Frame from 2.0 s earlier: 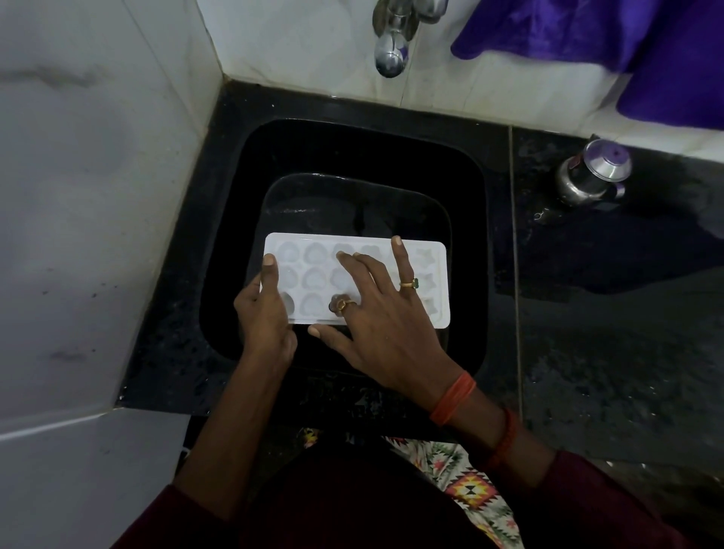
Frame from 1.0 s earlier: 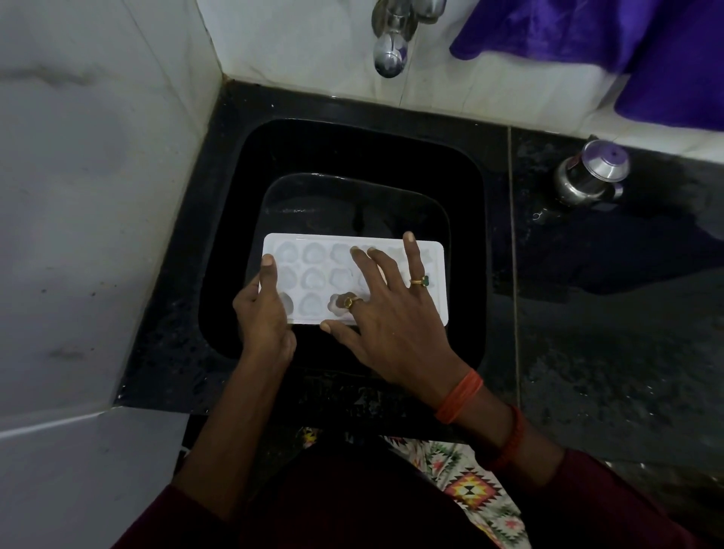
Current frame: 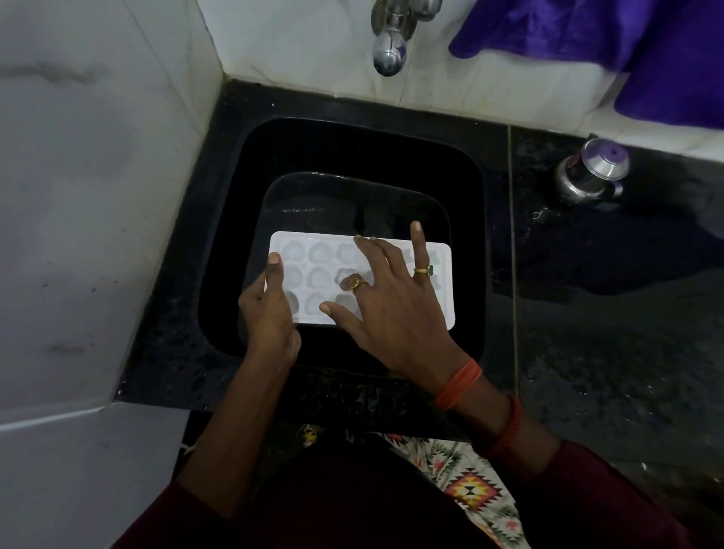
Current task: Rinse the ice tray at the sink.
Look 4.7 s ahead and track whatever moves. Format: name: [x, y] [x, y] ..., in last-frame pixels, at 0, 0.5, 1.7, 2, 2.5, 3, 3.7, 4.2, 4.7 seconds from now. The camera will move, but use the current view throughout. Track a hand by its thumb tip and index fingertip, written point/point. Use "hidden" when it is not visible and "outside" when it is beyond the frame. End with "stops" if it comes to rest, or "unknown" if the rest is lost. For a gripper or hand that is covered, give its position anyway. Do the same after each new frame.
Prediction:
right hand: [325, 298]/[353, 280] [326, 293]/[351, 278] [321, 288]/[348, 277] [321, 288]/[347, 278] [323, 289]/[347, 278] [331, 292]/[357, 279] [338, 292]/[363, 283] [337, 281]/[362, 262] [334, 274]/[362, 258]

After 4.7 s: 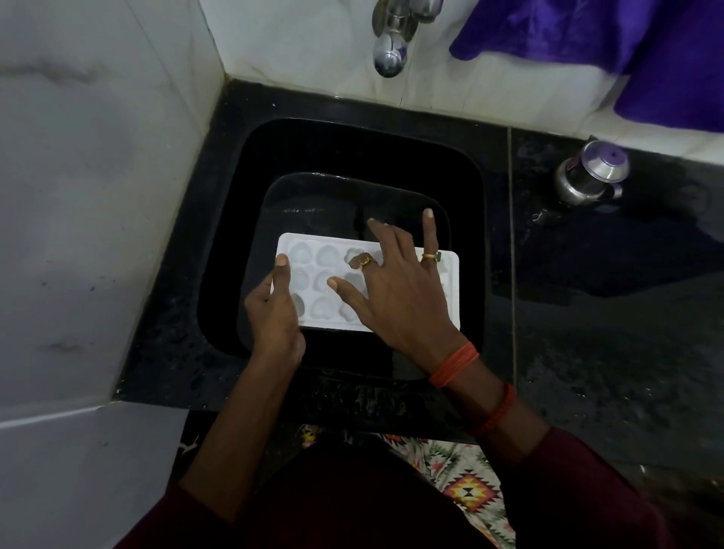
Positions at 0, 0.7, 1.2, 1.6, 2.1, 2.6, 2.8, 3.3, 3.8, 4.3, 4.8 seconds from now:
right hand: [334, 274]/[362, 259] [333, 268]/[364, 260] [334, 266]/[364, 259] [338, 263]/[365, 258] [336, 267]/[362, 256] [343, 267]/[368, 256] [343, 266]/[370, 254] [344, 275]/[369, 262] [327, 275]/[351, 255] [320, 282]/[347, 263] [314, 284]/[347, 259]

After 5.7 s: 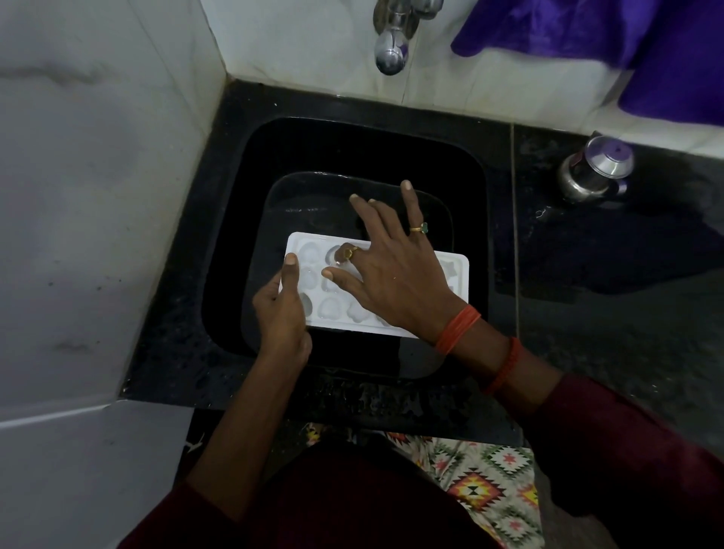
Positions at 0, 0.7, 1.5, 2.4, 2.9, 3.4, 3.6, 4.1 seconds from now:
right hand: [326, 264]/[351, 251] [321, 265]/[351, 251] [314, 288]/[340, 266] [305, 305]/[338, 282] [309, 301]/[336, 273] [297, 314]/[327, 276] [299, 314]/[327, 274] [302, 299]/[329, 277]

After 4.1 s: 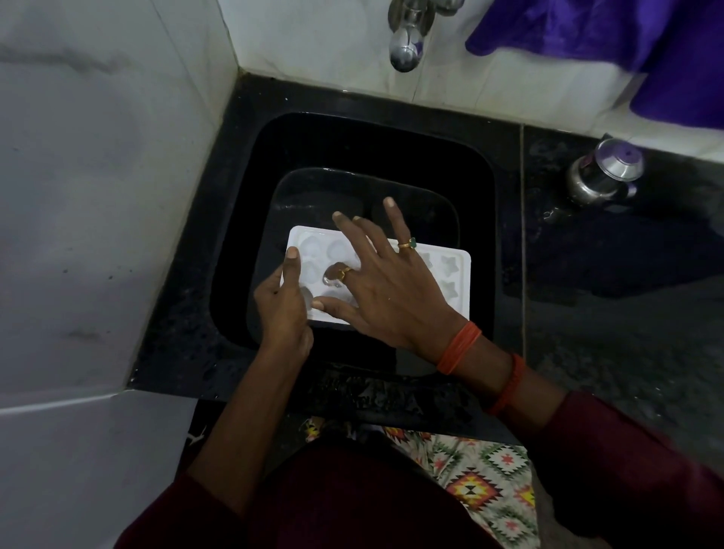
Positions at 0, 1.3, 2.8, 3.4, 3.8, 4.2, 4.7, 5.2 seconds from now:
white plastic ice tray: [377, 280] [374, 279] [372, 282] [372, 280] [376, 281] [380, 277] [395, 278] [397, 277]
left hand: [296, 251]/[314, 259] [294, 248]/[314, 258] [291, 252]/[311, 262] [290, 249]/[309, 263] [294, 253]/[314, 263] [301, 254]/[320, 263] [310, 252]/[331, 261] [312, 251]/[340, 261]
right hand: [313, 293]/[340, 272] [316, 324]/[344, 297] [314, 325]/[343, 301] [304, 333]/[335, 300] [305, 330]/[341, 301] [308, 318]/[331, 288] [309, 323]/[333, 297] [308, 317]/[335, 296]

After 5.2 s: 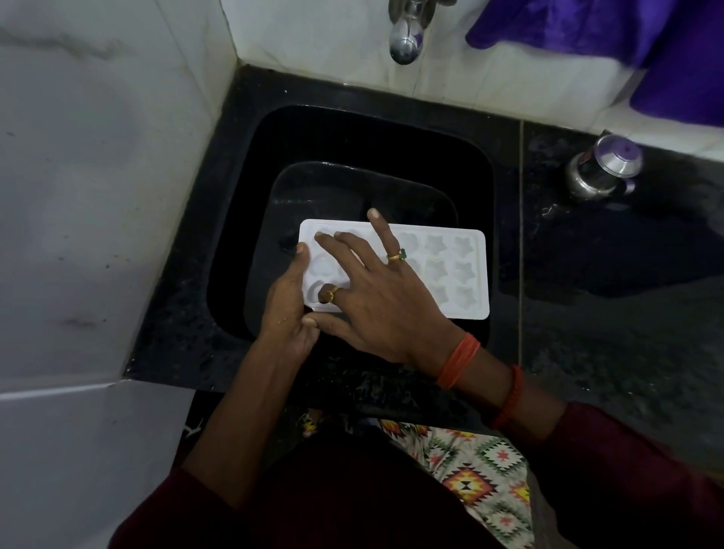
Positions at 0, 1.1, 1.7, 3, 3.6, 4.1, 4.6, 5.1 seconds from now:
white plastic ice tray: [394, 269] [390, 270] [395, 274] [395, 276] [395, 276] [395, 278] [403, 282] [405, 283]
left hand: [310, 242]/[337, 253] [307, 244]/[331, 257] [313, 246]/[336, 256] [311, 247]/[338, 259] [312, 247]/[336, 261] [315, 248]/[338, 261] [323, 251]/[346, 261] [325, 250]/[348, 263]
right hand: [304, 308]/[331, 287] [295, 322]/[325, 288] [304, 284]/[331, 265] [306, 274]/[334, 265] [310, 280]/[340, 266] [312, 274]/[337, 253] [318, 263]/[342, 246] [319, 261]/[343, 248]

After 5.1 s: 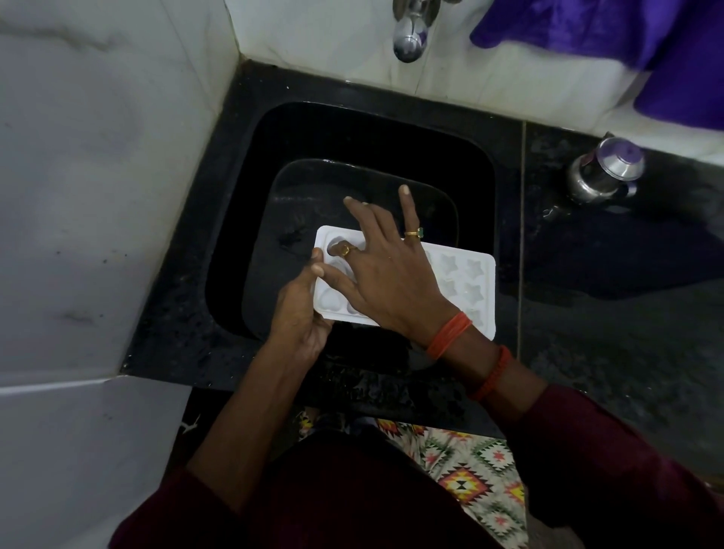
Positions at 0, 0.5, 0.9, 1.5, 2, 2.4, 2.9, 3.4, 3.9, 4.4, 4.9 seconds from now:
white plastic ice tray: [405, 283] [405, 283] [404, 281] [402, 282] [402, 278] [396, 270] [379, 270] [359, 263] [356, 261] [367, 245] [369, 226]
left hand: [325, 248]/[348, 262] [327, 250]/[347, 260] [328, 253]/[349, 257] [321, 248]/[345, 261] [313, 250]/[341, 255] [306, 246]/[335, 254] [292, 249]/[326, 254] [270, 243]/[296, 246] [276, 243]/[298, 245] [288, 224]/[317, 248] [290, 208]/[324, 242]
right hand: [319, 260]/[343, 247] [319, 254]/[345, 246] [323, 252]/[349, 241] [321, 254]/[347, 244] [308, 299]/[321, 243] [305, 310]/[322, 242] [318, 293]/[336, 233] [385, 264]/[397, 219] [435, 237]/[416, 234] [435, 243]/[420, 249] [437, 228]/[422, 240]

